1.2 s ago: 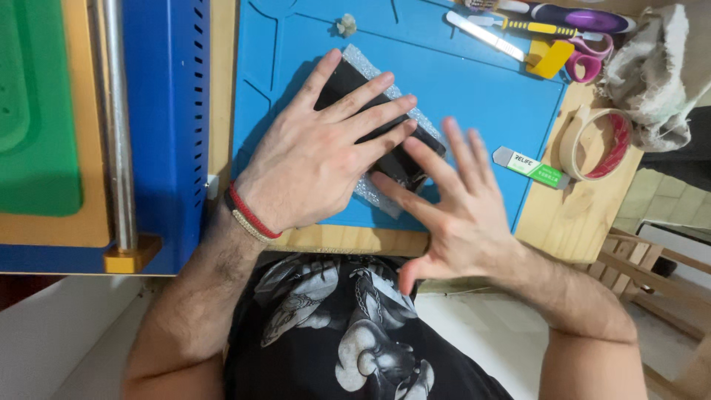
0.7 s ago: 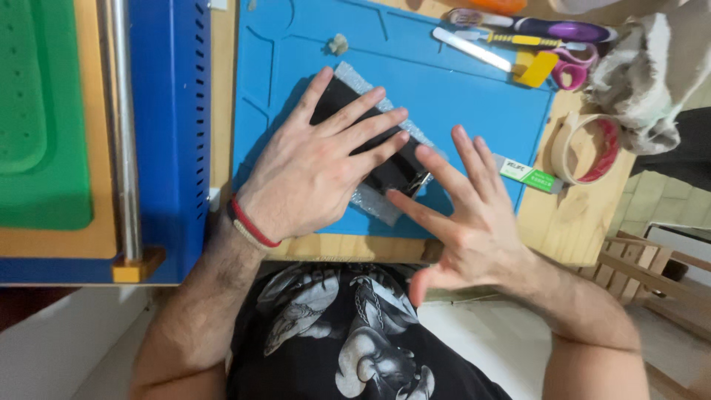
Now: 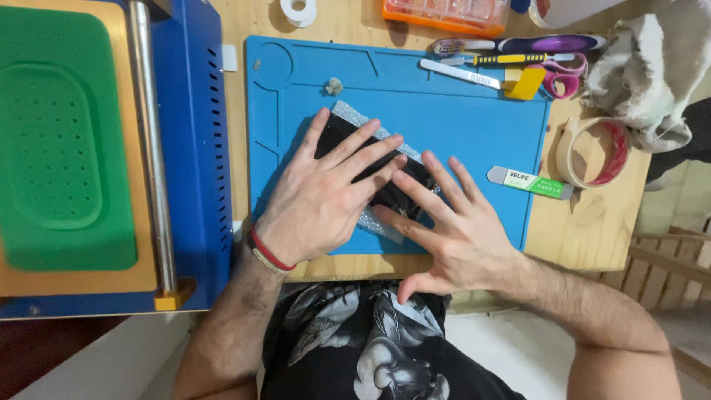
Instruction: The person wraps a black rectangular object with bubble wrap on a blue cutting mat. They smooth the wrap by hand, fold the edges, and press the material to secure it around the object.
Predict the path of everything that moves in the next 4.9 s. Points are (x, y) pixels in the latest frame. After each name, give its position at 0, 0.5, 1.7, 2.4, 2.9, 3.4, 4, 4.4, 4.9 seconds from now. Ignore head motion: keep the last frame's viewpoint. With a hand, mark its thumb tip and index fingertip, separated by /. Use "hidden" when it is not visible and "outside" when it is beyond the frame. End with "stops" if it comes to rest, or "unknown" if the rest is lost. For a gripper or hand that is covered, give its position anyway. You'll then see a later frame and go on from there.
right hand: (396, 304)/(376, 210) (427, 323)/(408, 222) (416, 322)/(402, 221) (415, 322)/(403, 226) (418, 321)/(410, 227) (404, 302)/(391, 207) (406, 309)/(388, 220) (416, 309)/(399, 218) (424, 306)/(409, 221)

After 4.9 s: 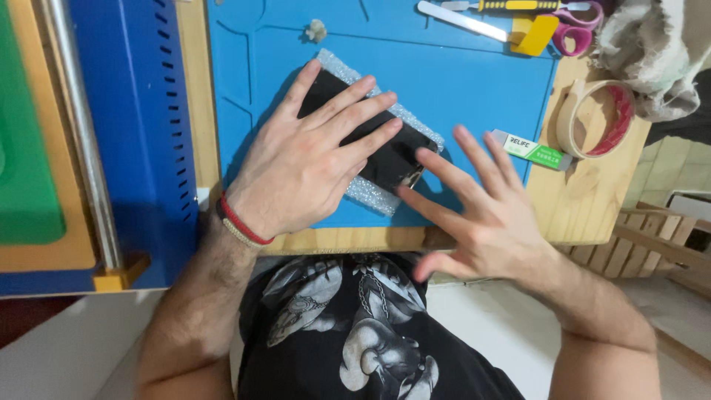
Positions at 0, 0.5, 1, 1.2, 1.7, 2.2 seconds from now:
left hand: (366, 155)/(398, 123) (363, 153)/(402, 122) (370, 153)/(402, 123) (370, 153)/(400, 124) (374, 161)/(399, 114) (387, 194)/(403, 146)
right hand: (414, 281)/(400, 191) (401, 287)/(388, 190) (413, 287)/(405, 199) (408, 199)/(407, 181) (403, 199)/(403, 168) (386, 259)/(408, 182)

